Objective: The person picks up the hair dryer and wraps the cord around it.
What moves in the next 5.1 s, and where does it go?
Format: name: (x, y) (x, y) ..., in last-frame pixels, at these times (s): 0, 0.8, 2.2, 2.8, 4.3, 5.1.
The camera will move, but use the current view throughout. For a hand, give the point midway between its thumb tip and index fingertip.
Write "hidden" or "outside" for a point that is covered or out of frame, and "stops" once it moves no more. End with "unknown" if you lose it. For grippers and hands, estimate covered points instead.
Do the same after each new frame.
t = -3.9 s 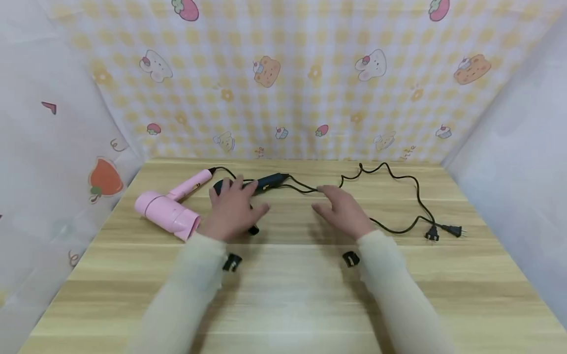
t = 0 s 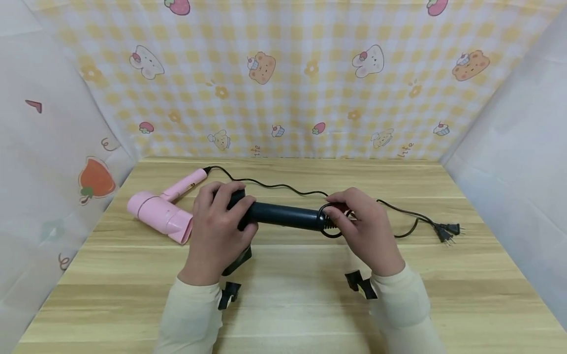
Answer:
black hair dryer with cord: (266, 213) (265, 214) (258, 200) (259, 201) (257, 198) (261, 206)
left hand: (248, 209) (249, 210) (242, 197) (244, 197) (240, 193) (245, 198)
right hand: (323, 208) (328, 205) (308, 237) (306, 235) (315, 207) (334, 197)

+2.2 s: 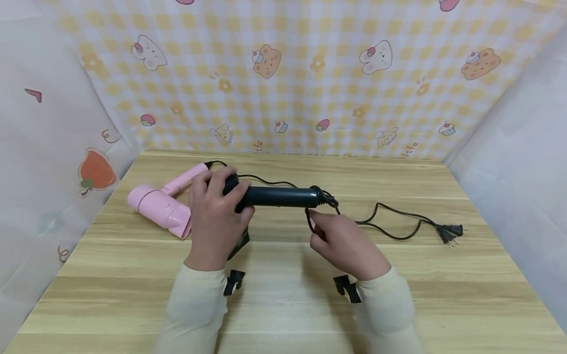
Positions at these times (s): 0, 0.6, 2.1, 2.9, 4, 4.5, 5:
right hand: (311, 235) (309, 234) (319, 206) (339, 196) (318, 213) (308, 228) (303, 234)

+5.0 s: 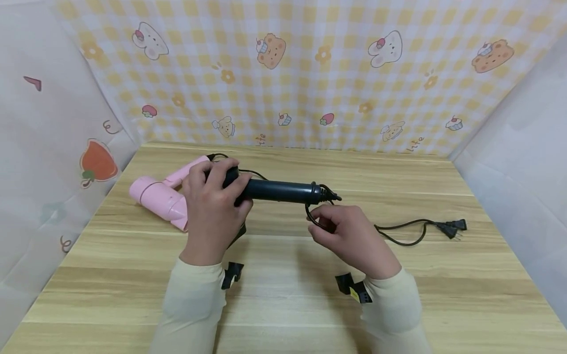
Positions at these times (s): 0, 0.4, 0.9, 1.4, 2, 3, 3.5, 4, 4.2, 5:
black hair dryer with cord: (260, 190) (263, 191) (266, 190) (265, 189) (264, 192) (271, 198) (271, 200) (271, 199) (268, 197) (258, 187)
left hand: (245, 184) (247, 186) (250, 186) (249, 184) (249, 183) (257, 186) (256, 185) (255, 185) (252, 184) (240, 177)
right hand: (306, 229) (312, 224) (315, 219) (317, 218) (317, 216) (340, 198) (342, 197) (330, 200) (323, 204) (297, 222)

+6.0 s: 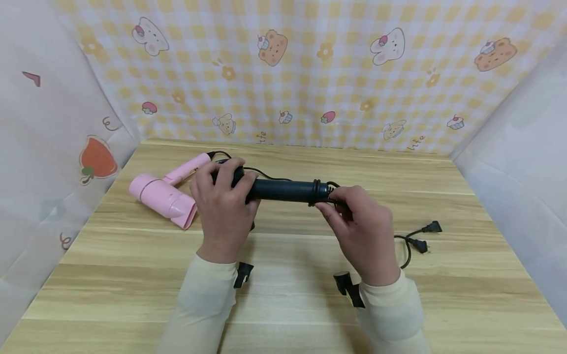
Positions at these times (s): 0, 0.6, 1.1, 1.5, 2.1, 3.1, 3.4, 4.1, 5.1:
black hair dryer with cord: (265, 190) (270, 193) (273, 197) (274, 197) (268, 193) (261, 189) (259, 187) (269, 192) (272, 193)
right hand: (322, 205) (335, 198) (343, 191) (345, 190) (326, 207) (313, 235) (310, 238) (319, 213) (329, 205)

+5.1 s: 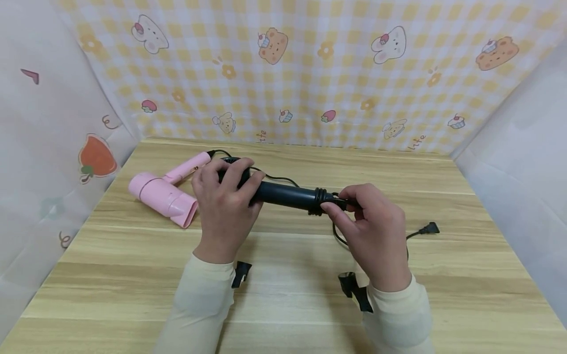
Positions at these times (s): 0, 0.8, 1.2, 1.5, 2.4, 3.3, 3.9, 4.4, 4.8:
black hair dryer with cord: (272, 193) (275, 196) (277, 198) (279, 200) (261, 184) (264, 188) stops
left hand: (257, 178) (262, 182) (263, 183) (266, 183) (244, 172) (246, 177) stops
right hand: (329, 205) (338, 197) (343, 198) (345, 192) (307, 217) (303, 204) (309, 181) (308, 175) (305, 173)

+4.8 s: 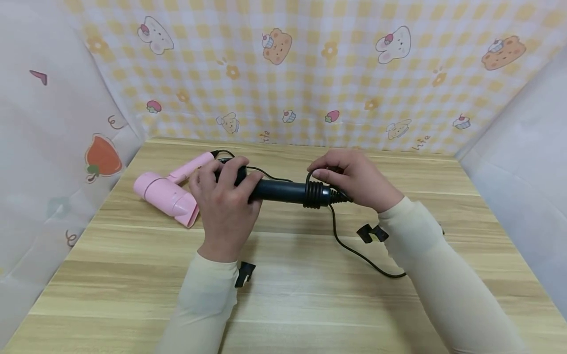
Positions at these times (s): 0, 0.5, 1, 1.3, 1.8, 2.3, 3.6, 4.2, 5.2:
right hand: (308, 174) (311, 197) (292, 211) (293, 223) (306, 230) (311, 202) (307, 191) (309, 204) (298, 209)

